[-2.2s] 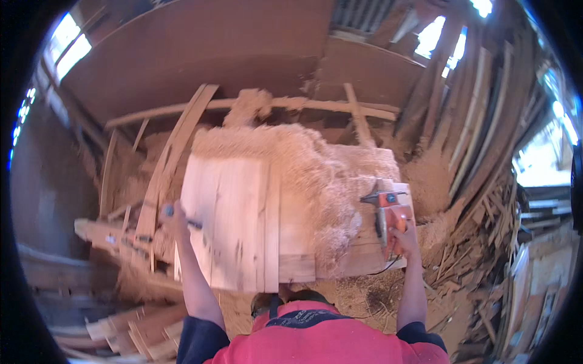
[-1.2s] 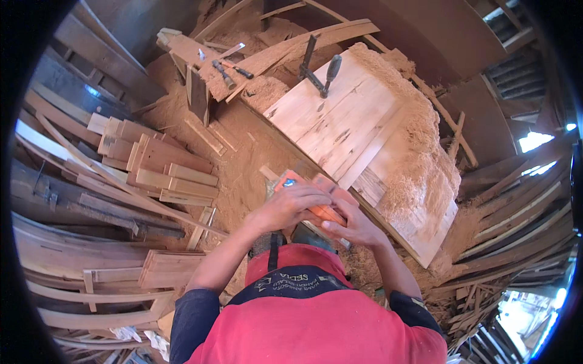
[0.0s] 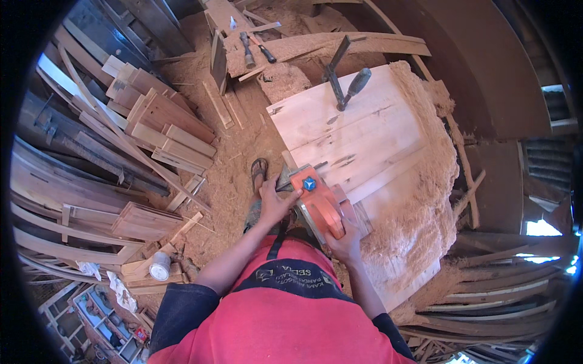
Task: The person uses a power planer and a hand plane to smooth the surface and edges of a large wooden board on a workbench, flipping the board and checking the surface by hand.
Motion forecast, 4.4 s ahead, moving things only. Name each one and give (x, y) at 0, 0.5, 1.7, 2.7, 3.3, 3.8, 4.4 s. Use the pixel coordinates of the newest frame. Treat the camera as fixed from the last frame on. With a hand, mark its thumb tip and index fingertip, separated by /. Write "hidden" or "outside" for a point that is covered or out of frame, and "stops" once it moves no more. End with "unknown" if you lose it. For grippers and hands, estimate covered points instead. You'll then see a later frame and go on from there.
orange power planer: (321, 204) (293, 155) (326, 215) (293, 153) (314, 195) (266, 112) (333, 234)
left hand: (300, 192)/(277, 175) (275, 143)/(259, 132) (307, 207)/(286, 185) (270, 142)/(260, 131) (294, 186)/(275, 167) (236, 100)/(229, 94) (309, 220)/(292, 200)
right hand: (329, 230)/(334, 227) (299, 176)/(305, 172) (333, 241)/(338, 233) (296, 167)/(304, 156) (323, 223)/(328, 214) (261, 131)/(272, 120) (335, 261)/(345, 242)

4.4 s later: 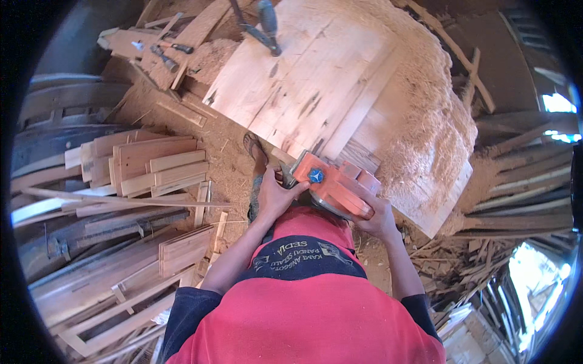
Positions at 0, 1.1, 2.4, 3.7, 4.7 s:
orange power planer: (337, 187) (251, 125) (364, 82) (353, 78) (355, 78)
left hand: (306, 184)/(280, 171) (217, 125)/(204, 122) (222, 103)/(226, 104) (199, 137)/(201, 147) (147, 51)/(139, 56)
right hand: (351, 216)/(352, 191) (252, 146)/(254, 128) (369, 74)/(372, 79) (347, 66)/(375, 59) (260, 147)/(269, 141)

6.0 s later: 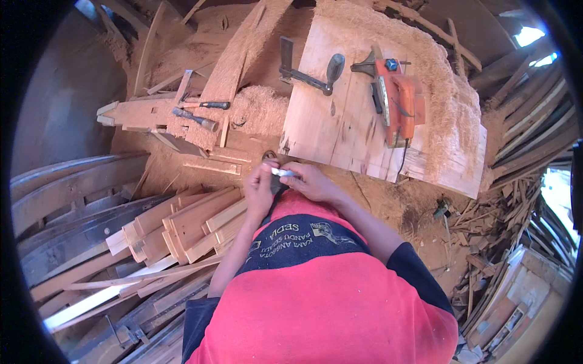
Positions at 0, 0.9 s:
small white glue bottle: (283, 173) (305, 140)
left hand: (268, 165)/(277, 167) (243, 231)/(246, 234)
right hand: (283, 181)/(282, 173) (306, 145)/(307, 140)

